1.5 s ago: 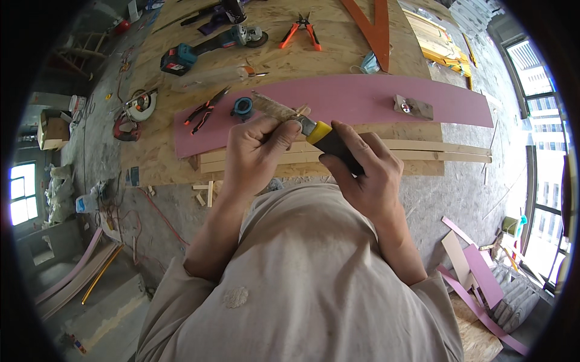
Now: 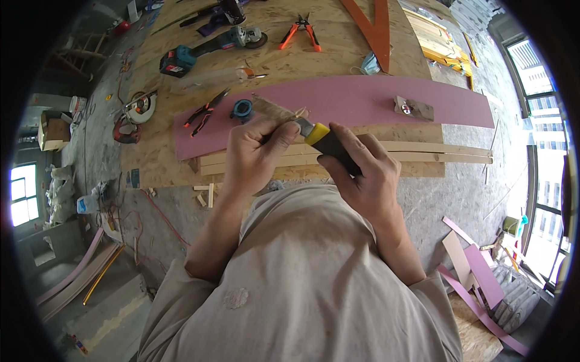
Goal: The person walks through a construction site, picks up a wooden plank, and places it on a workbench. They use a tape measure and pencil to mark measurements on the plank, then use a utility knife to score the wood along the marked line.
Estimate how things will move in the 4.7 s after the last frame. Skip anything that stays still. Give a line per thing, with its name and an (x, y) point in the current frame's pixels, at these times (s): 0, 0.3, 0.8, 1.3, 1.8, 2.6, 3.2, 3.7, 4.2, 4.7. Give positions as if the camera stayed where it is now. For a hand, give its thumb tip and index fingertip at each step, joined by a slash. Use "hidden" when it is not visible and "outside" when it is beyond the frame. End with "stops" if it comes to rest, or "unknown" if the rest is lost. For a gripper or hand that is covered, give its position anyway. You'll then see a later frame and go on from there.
yellow and black utility knife: (315, 134) (313, 135) (311, 137) (312, 139) (311, 134) (310, 134) (310, 140) (317, 148) stops
wooden pencil: (275, 130) (275, 131) (274, 133) (273, 135) (272, 131) (273, 130) (275, 137) (286, 141) (285, 137) (285, 137)
left hand: (294, 126)/(296, 126) (294, 127)/(295, 129) (292, 129)/(294, 133) (290, 133)/(291, 139) (290, 130)/(290, 134) (292, 126)/(294, 130) (291, 136)/(299, 125) (284, 137)/(302, 128) (296, 139)/(304, 131) (297, 135)/(300, 147)
right hand: (325, 158)/(336, 123) (323, 160)/(334, 126) (322, 160)/(334, 126) (322, 164)/(333, 129) (322, 161)/(334, 126) (322, 160)/(333, 125) (323, 166)/(334, 131) (328, 173)/(335, 138) (328, 170)/(337, 135) (328, 168)/(338, 132)

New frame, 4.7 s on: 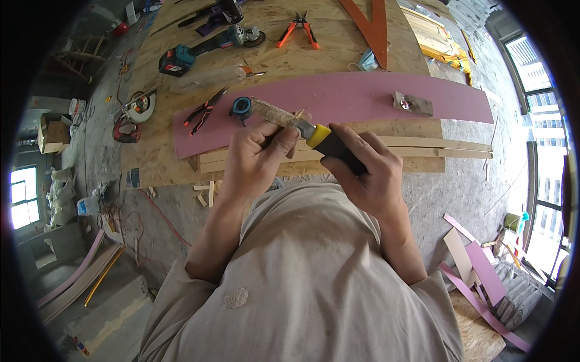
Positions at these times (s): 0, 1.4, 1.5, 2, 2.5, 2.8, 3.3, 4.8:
yellow and black utility knife: (316, 136) (313, 127) (315, 123) (310, 128) (311, 130) (310, 131) (314, 128) (312, 124)
wooden pencil: (284, 129) (273, 125) (272, 124) (276, 124) (275, 126) (275, 126) (271, 126) (271, 123)
left hand: (296, 128)/(299, 140) (291, 121)/(295, 121) (289, 121)/(292, 122) (291, 120)/(293, 123) (293, 121)/(296, 121) (291, 124)/(295, 130) (288, 123)/(292, 129) (288, 119)/(289, 121)

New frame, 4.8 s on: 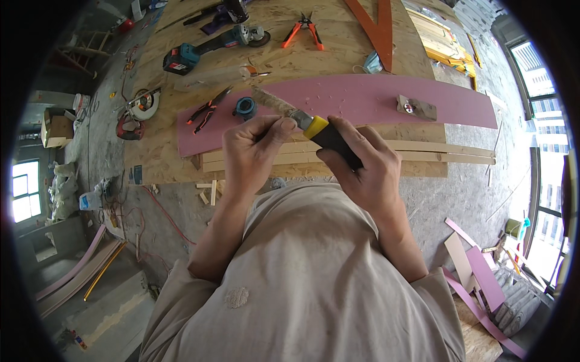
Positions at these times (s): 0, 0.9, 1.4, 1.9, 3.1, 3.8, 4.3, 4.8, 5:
yellow and black utility knife: (314, 127) (313, 133) (313, 133) (313, 136) (312, 135) (310, 137) (312, 137) (309, 138) (312, 135)

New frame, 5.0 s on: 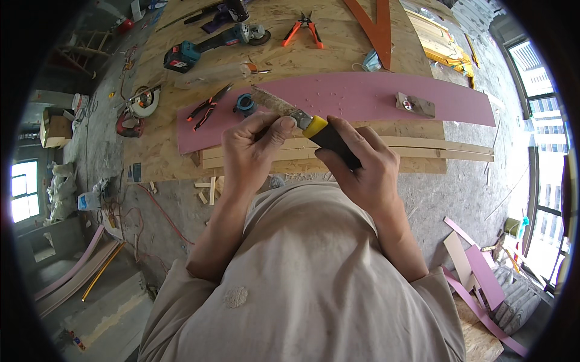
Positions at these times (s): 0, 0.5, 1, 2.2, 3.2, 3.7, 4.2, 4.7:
yellow and black utility knife: (314, 127) (311, 133) (306, 135) (308, 136) (305, 136) stops
left hand: (288, 122)/(290, 118) (291, 123)/(292, 125) (284, 127)/(291, 132) (287, 128)/(291, 132) (284, 129)/(288, 137) (284, 125)/(289, 126) (282, 129)/(289, 124) (284, 125)/(285, 135)
right hand: (324, 154)/(335, 118) (320, 157)/(331, 123) (318, 162)/(328, 125) (318, 162)/(328, 125) (316, 162)/(325, 124) stops

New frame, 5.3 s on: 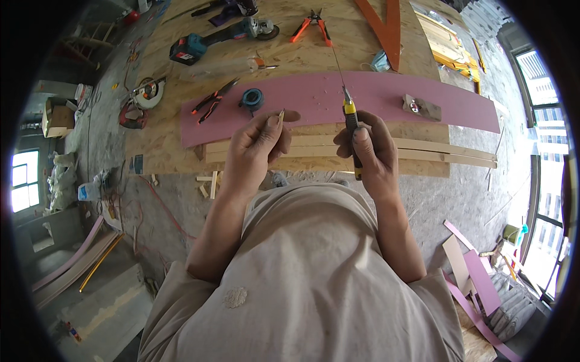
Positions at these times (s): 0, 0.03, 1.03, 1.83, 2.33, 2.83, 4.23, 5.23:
yellow and black utility knife: (349, 109) (346, 110) (348, 137) (324, 190) (318, 187) stops
wooden pencil: (279, 120) (278, 121) (286, 147) (289, 189) (284, 190) (283, 190) (283, 195) (283, 196)
left hand: (277, 116)/(296, 120) (275, 116)/(294, 120) (290, 146)/(296, 149) (296, 175)/(300, 178) (290, 174)/(294, 178) (290, 175)/(293, 177) (290, 178)/(296, 176) (292, 179)/(294, 177)
right hand: (351, 131)/(348, 117) (351, 131)/(347, 118) (349, 154)/(352, 143) (329, 199)/(334, 190) (323, 196)/(329, 188) stops

